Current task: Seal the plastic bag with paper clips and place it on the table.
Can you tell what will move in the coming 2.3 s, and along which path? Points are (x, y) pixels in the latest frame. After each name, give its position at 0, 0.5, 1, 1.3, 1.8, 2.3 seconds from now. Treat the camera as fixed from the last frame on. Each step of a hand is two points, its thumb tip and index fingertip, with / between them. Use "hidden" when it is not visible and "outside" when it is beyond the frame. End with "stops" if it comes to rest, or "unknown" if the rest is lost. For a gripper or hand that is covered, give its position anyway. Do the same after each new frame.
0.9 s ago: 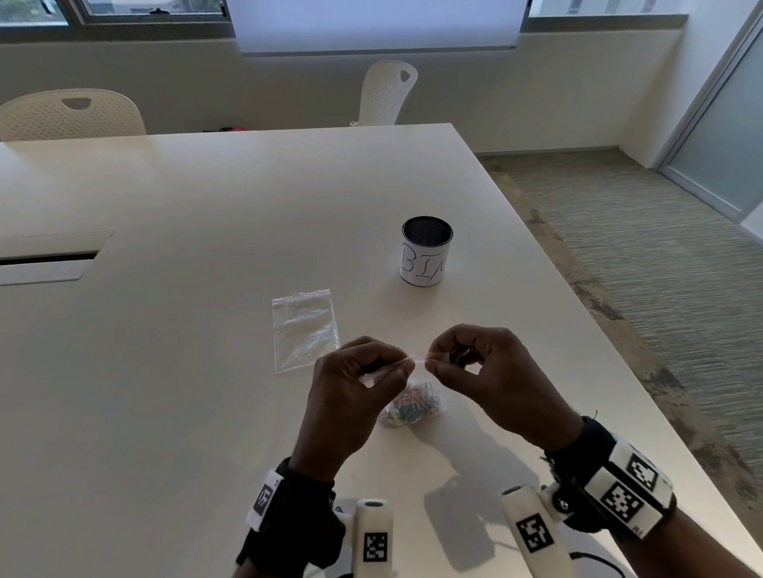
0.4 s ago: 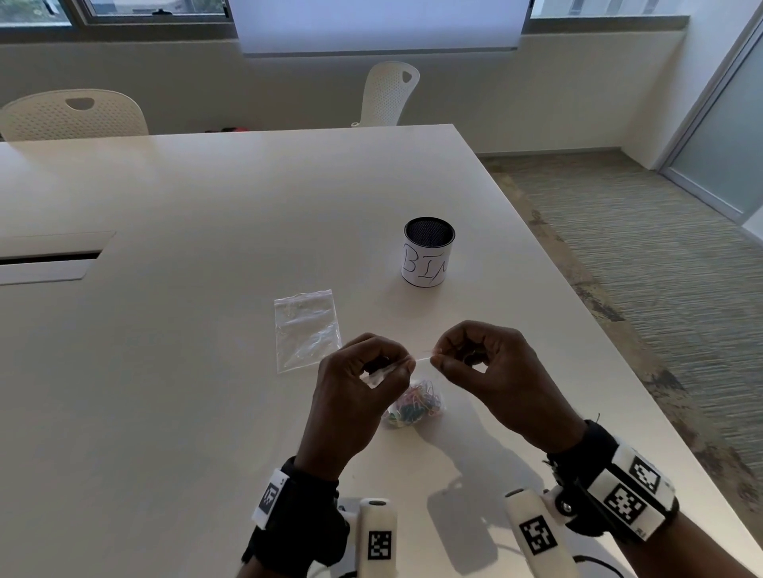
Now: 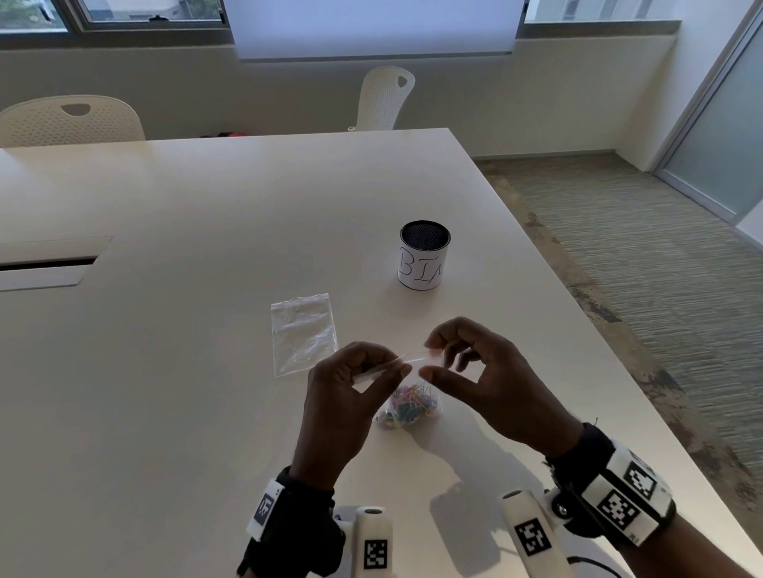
clear zip bag of colorful paper clips: (409, 396) (405, 395) (402, 388) (403, 384) (386, 357) (371, 324)
left hand: (404, 370)/(398, 366) (380, 374)/(379, 376) (373, 371)/(362, 383) (376, 364)/(375, 369) (330, 317)/(331, 310) (356, 366)/(351, 365)
right hand: (428, 370)/(433, 359) (417, 365)/(422, 371) (420, 356)/(420, 359) (402, 414)/(392, 360) (383, 382)/(384, 371) (361, 342)/(390, 311)

